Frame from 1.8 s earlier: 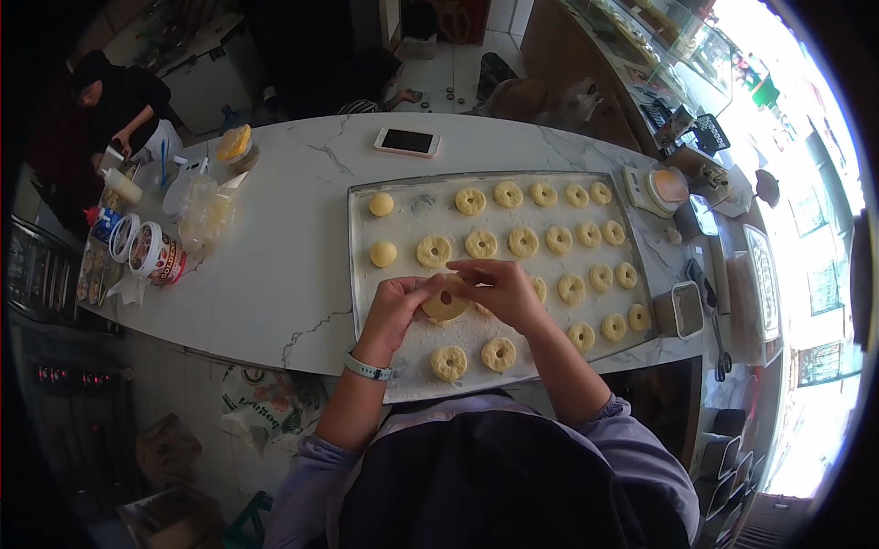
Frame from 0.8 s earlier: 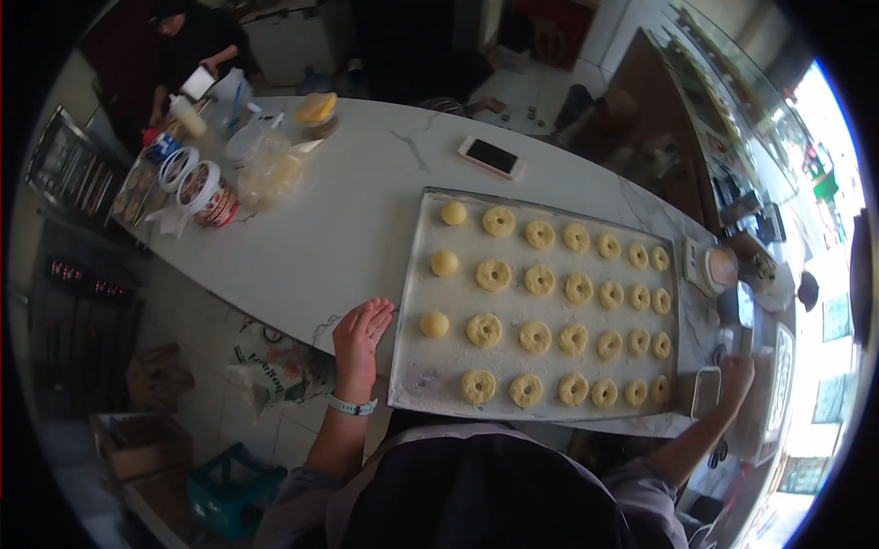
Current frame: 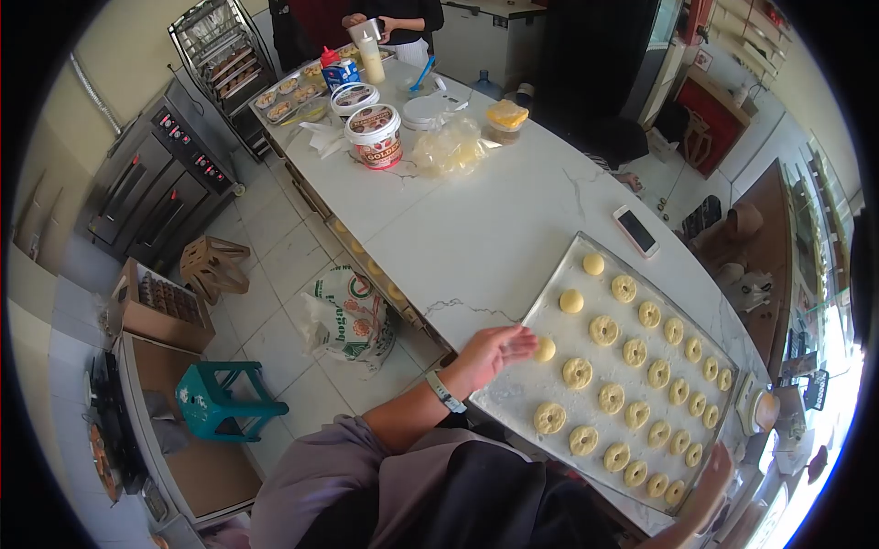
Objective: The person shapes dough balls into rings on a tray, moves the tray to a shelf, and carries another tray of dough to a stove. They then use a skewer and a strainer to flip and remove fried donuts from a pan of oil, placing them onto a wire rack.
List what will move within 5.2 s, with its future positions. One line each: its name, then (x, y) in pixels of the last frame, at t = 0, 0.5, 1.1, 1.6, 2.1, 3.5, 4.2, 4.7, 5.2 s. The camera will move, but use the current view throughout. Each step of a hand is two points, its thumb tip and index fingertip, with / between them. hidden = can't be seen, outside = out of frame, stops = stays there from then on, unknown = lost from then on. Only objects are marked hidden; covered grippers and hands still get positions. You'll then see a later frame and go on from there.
pale dough piece: (544, 349) (544, 349) (544, 349) (545, 347) (541, 347) (498, 326) (499, 346) (480, 369) (482, 418)
left hand: (517, 325)/(531, 334) (511, 329)/(536, 350) (438, 301)/(469, 306) (445, 305)/(472, 310) (438, 309)/(462, 311) (492, 329)/(495, 326) (475, 344)/(483, 328) (456, 362)/(466, 353) (455, 425)/(467, 411)
right hand: (711, 450)/(718, 445) (527, 381)/(533, 357) (545, 393)/(566, 359) (518, 374)/(536, 339) (556, 363)/(549, 350) (490, 358)/(494, 331) (490, 349)/(490, 330) (478, 373)/(481, 357) (479, 435)/(484, 414)

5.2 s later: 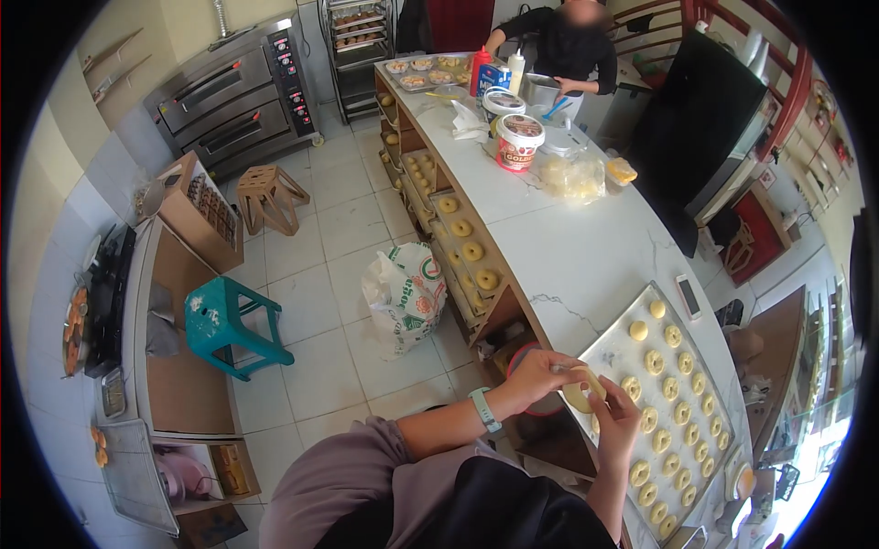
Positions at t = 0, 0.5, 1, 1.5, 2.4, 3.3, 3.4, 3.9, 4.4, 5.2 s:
pale dough piece: (584, 390) (581, 503) (599, 540) (597, 541) (592, 496) (601, 339) (604, 337) (632, 356) (637, 369) (617, 381)
left hand: (586, 378)/(589, 373) (587, 493)/(590, 484) (607, 530)/(607, 522) (602, 531)/(599, 527) (505, 231)/(462, 177) (598, 333)/(598, 328) (602, 329)/(602, 324) (632, 346)/(629, 345) (639, 360)/(636, 359) (622, 370)/(618, 373)
right hand: (596, 394)/(603, 378) (590, 504)/(598, 489) (608, 539)/(615, 528) (603, 541)/(612, 527) (595, 497)/(599, 479) (607, 346)/(612, 333) (609, 342)/(616, 329) (643, 363)/(644, 351) (648, 377)/(647, 366) (628, 383)/(628, 368)

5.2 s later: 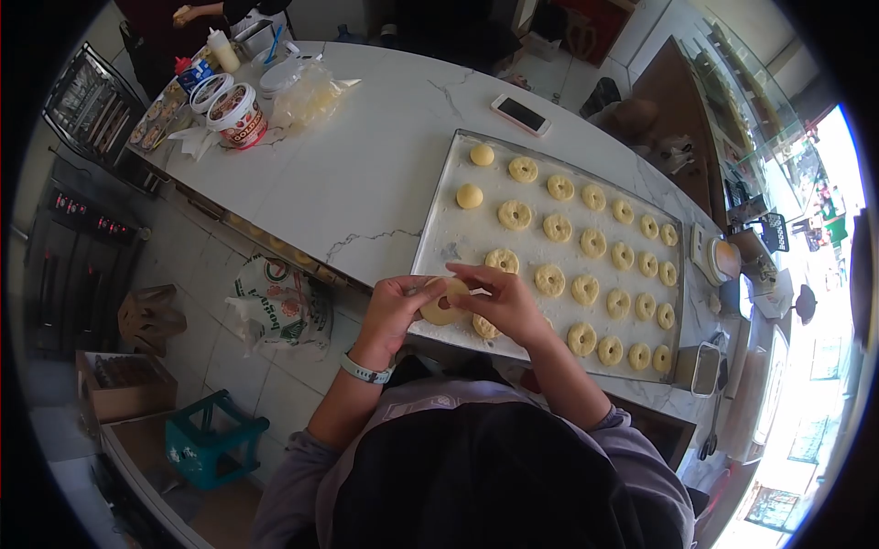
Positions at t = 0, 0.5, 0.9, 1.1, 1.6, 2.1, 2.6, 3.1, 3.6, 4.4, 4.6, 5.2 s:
pale dough piece: (468, 196) (468, 196) (468, 196) (468, 196) (468, 196) (464, 197) (465, 196) (467, 196) (468, 204) (452, 223) (447, 230) (469, 244)
left hand: (441, 284)/(445, 284) (406, 288)/(398, 276) (464, 336)/(446, 292) (469, 335)/(449, 291) (466, 263)/(468, 248) (337, 249)/(392, 243) (329, 260)/(371, 250) (334, 263)/(370, 255) (398, 247)/(425, 250) (446, 231)/(454, 232) (452, 236)/(455, 236) (459, 244)/(457, 229)
right hand: (456, 297)/(450, 274) (481, 292)/(480, 273) (710, 368)/(712, 368) (694, 373)/(697, 367) (678, 318)/(683, 297) (453, 216)/(463, 182) (454, 213)/(461, 180) (486, 197)/(477, 194) (464, 214)/(468, 199) (457, 260)/(454, 231) (461, 250)/(459, 223) (474, 243)/(469, 227)

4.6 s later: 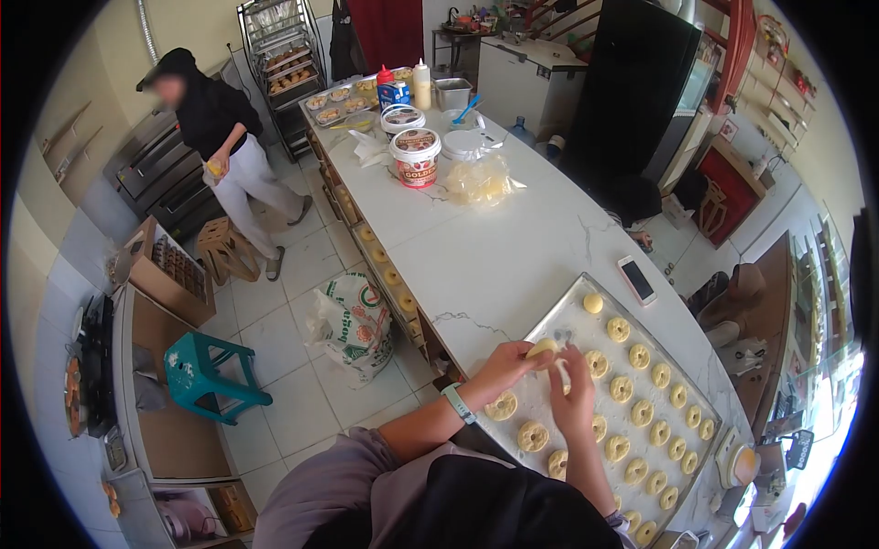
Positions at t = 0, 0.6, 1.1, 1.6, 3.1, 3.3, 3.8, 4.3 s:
pale dough piece: (543, 351) (554, 370) (561, 383) (565, 392) (549, 382) (545, 383) (542, 366) (549, 364)
left hand: (548, 358)/(547, 359) (551, 367)/(554, 355) (559, 371)/(563, 365) (562, 376)/(564, 374) (552, 367)/(551, 373) (551, 370)/(551, 375) (524, 329)/(524, 330) (548, 393)/(557, 364)
right hand: (550, 372)/(559, 352) (562, 371)/(565, 358) (572, 381)/(574, 367) (576, 388)/(578, 375) (565, 386)/(568, 371) (559, 384)/(562, 368) (550, 366)/(552, 352) (708, 506)/(709, 509)

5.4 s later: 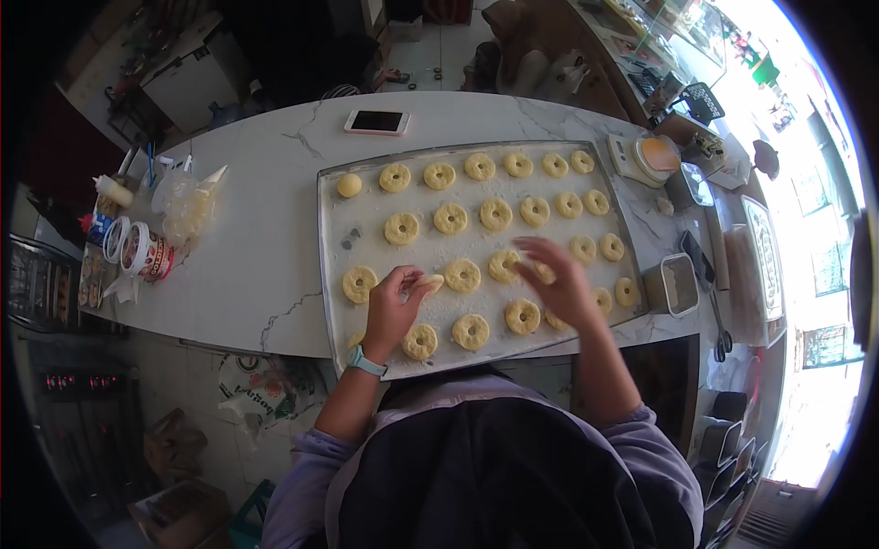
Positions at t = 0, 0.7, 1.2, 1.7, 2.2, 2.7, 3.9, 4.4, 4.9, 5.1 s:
pale dough ring: (427, 283) (412, 295) (413, 301) (418, 301) (422, 292) (415, 284) (425, 284) stops
left hand: (427, 287)/(420, 274) (394, 286)/(397, 274) (391, 288)/(401, 282) (396, 287)/(405, 285) (390, 281)/(395, 279) (412, 303)/(402, 280) (252, 283)/(292, 264) (228, 307)/(249, 291) stops
right hand: (527, 267)/(526, 243) (419, 288)/(414, 274) (415, 294)/(407, 278) (418, 293)/(411, 275) (417, 293)/(412, 279) (585, 216)/(594, 218) (329, 206)/(334, 173) (326, 214)/(335, 181) (356, 184)/(348, 181) (353, 189)/(347, 187)

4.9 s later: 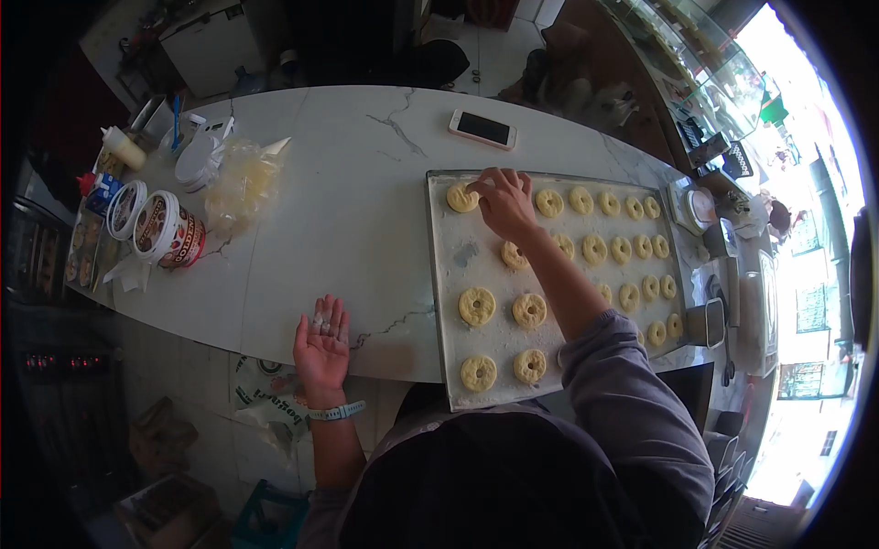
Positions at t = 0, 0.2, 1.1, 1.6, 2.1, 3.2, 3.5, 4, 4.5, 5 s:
pale dough piece: (461, 198) (461, 196) (529, 285) (562, 311) (565, 325) (541, 337) (527, 332) (518, 339) (500, 323) (463, 318)
left hand: (302, 317)/(321, 298) (304, 317)/(323, 300) (509, 280)/(514, 274) (527, 298)/(528, 290) (522, 308)/(522, 288) (501, 306)/(504, 302) (503, 309)/(504, 303) (504, 310)/(502, 309) (486, 298)/(488, 297) (450, 305)/(446, 295)
right hand: (485, 198)/(473, 192) (480, 202)/(470, 198) (510, 312)/(517, 289) (549, 317)/(559, 291) (557, 324)/(555, 305) (540, 324)/(535, 306) (533, 321)/(528, 303) (523, 325)/(514, 308) (496, 319)/(483, 297) (468, 317)/(459, 294)

